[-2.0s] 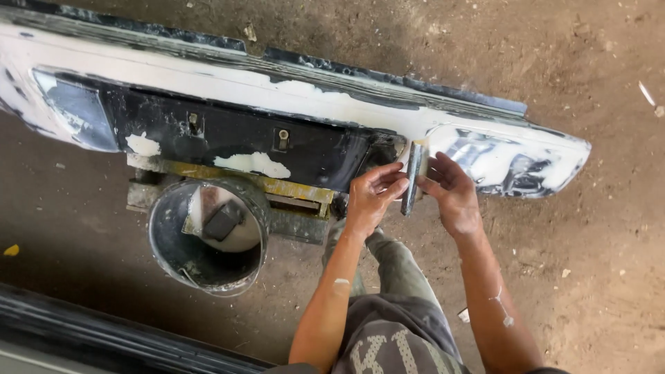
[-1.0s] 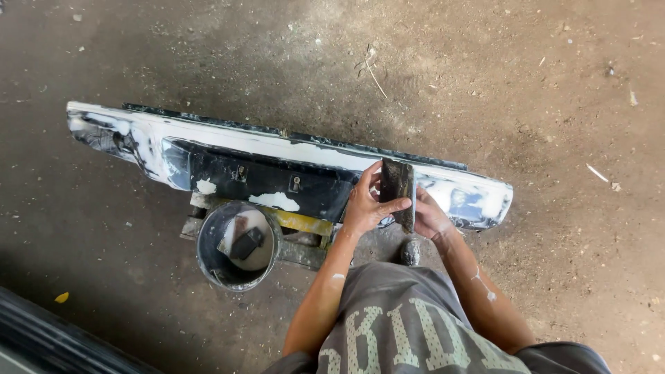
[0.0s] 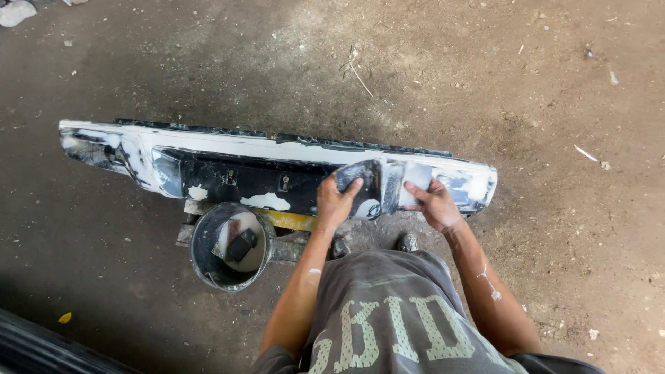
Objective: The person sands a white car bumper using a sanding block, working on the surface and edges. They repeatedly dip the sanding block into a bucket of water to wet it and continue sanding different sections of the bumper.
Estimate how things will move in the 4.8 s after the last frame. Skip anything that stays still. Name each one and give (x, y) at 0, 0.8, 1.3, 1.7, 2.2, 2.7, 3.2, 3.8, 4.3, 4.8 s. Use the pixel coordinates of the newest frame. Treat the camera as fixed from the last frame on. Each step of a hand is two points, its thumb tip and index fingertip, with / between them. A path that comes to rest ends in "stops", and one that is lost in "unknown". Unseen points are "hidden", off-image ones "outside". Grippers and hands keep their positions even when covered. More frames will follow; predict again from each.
folded dark sandpaper with yellow backing: (387, 187) (388, 192) (392, 189) (389, 186) (392, 189) (391, 188) (390, 191) (400, 194) (402, 195) (421, 184)
left hand: (362, 181)/(357, 176) (379, 190)/(369, 180) (378, 187)/(370, 181) (375, 185)/(364, 181) (376, 186)/(371, 180) (375, 185)/(373, 175) (375, 191)/(373, 168) (383, 194)/(384, 179) (389, 195)/(388, 184) (407, 179)/(397, 157)
right hand: (409, 187)/(407, 176) (395, 194)/(395, 181) (398, 192)/(399, 180) (396, 189)/(396, 180) (399, 190)/(401, 168) (401, 190)/(401, 180) (402, 194)/(404, 174) (409, 193)/(409, 175) (410, 194)/(414, 169) (429, 180)/(431, 160)

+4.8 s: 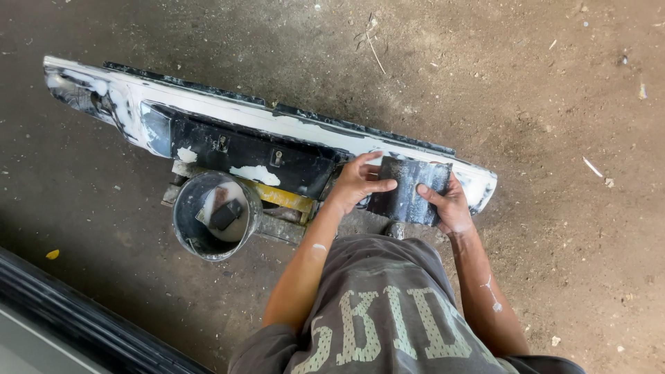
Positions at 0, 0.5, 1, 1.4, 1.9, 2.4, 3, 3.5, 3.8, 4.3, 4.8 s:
folded dark sandpaper with yellow backing: (410, 190) (433, 187) (413, 187) (357, 157) (315, 132) (308, 126) (294, 119) (305, 122) (295, 121) (312, 124) (304, 125)
left hand: (397, 183)/(390, 157) (407, 184)/(406, 178) (394, 186)/(389, 184) (351, 170)/(348, 167) (310, 145)/(309, 144) (279, 166)/(265, 168) stops
right hand: (419, 188)/(426, 166) (429, 183)/(434, 165) (406, 191)/(405, 163) (368, 165)/(361, 145) (316, 147)/(321, 144) (310, 131)/(316, 130) (297, 125)/(307, 125) (305, 127)/(309, 125) (296, 127)/(303, 125) (308, 129)/(312, 126) (303, 130)/(306, 127)

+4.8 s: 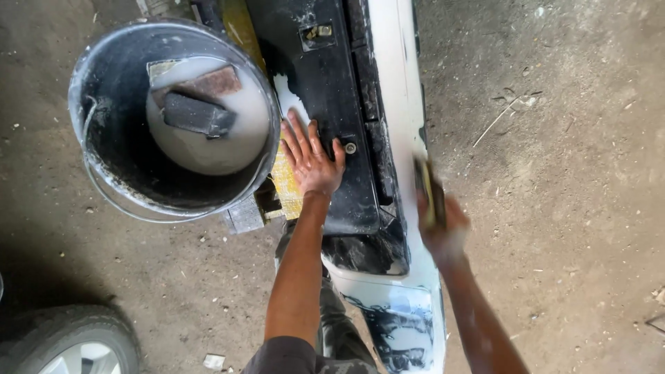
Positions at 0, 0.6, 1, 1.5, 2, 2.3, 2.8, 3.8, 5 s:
folded dark sandpaper with yellow backing: (429, 192) (426, 146) (434, 215) (430, 202) (433, 166) (434, 147) (428, 158) (423, 103) (422, 78)
right hand: (421, 198)/(424, 194) (416, 168)/(420, 171) (424, 218)/(428, 210) (421, 206)/(424, 209) (421, 173)/(429, 167) (413, 149)/(421, 147) (411, 156)/(420, 147) (406, 108)/(417, 99) (402, 83)/(411, 83)

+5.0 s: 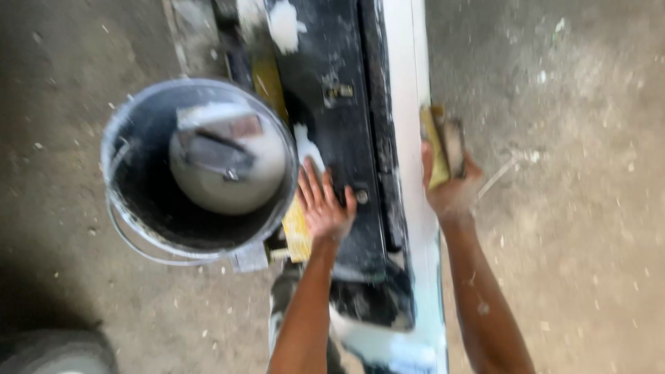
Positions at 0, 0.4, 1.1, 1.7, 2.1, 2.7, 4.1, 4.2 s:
folded dark sandpaper with yellow backing: (442, 145) (436, 103) (440, 188) (440, 110) (439, 151) (441, 57) (415, 80) (410, 48)
right hand: (423, 148)/(430, 148) (424, 117)/(434, 111) (424, 130)/(436, 118) (427, 112)/(437, 109) (426, 137)/(437, 122) (424, 61)/(436, 59) (426, 97)/(425, 78) (419, 74)/(423, 63)

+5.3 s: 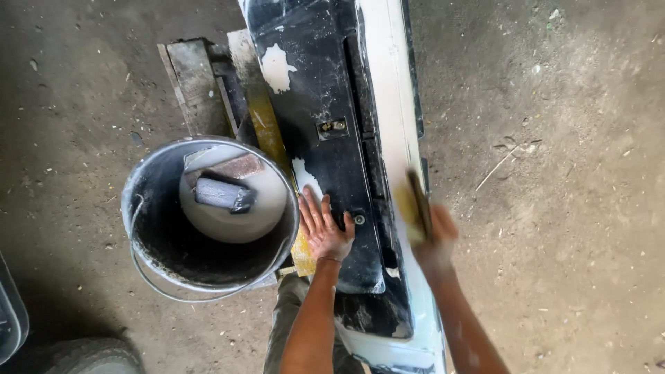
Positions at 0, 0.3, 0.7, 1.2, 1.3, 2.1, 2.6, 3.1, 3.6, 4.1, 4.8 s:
folded dark sandpaper with yellow backing: (414, 208) (376, 123) (382, 133) (388, 104) (393, 115) (400, 190) (424, 209) (413, 214) (419, 196) (391, 80) (419, 219)
right hand: (418, 210)/(416, 198) (403, 155)/(406, 119) (405, 144)/(406, 117) (416, 129)/(407, 94) (417, 139)/(408, 115) (424, 196)/(419, 173) (413, 209)/(425, 195) (417, 208)/(419, 198) (410, 197)/(420, 186) (391, 92)/(401, 91) (423, 219)/(424, 210)

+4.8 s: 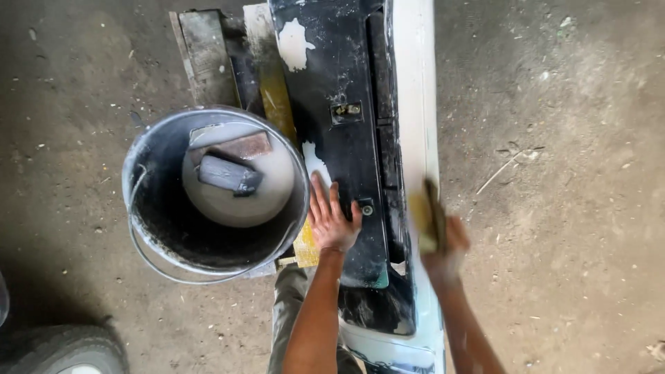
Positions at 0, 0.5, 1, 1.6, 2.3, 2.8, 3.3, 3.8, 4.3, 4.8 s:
folded dark sandpaper with yellow backing: (427, 216) (420, 215) (432, 233) (444, 299) (453, 211) (450, 225) (446, 250) (450, 263) (451, 225) (456, 186)
right hand: (432, 217)/(433, 207) (424, 214)/(426, 208) (436, 185)/(442, 169) (424, 290)/(423, 283) (427, 225)/(441, 219) (427, 231)/(437, 223) (425, 252)/(434, 247) (429, 267)/(434, 263) (425, 224)/(435, 220) (429, 193)/(445, 183)

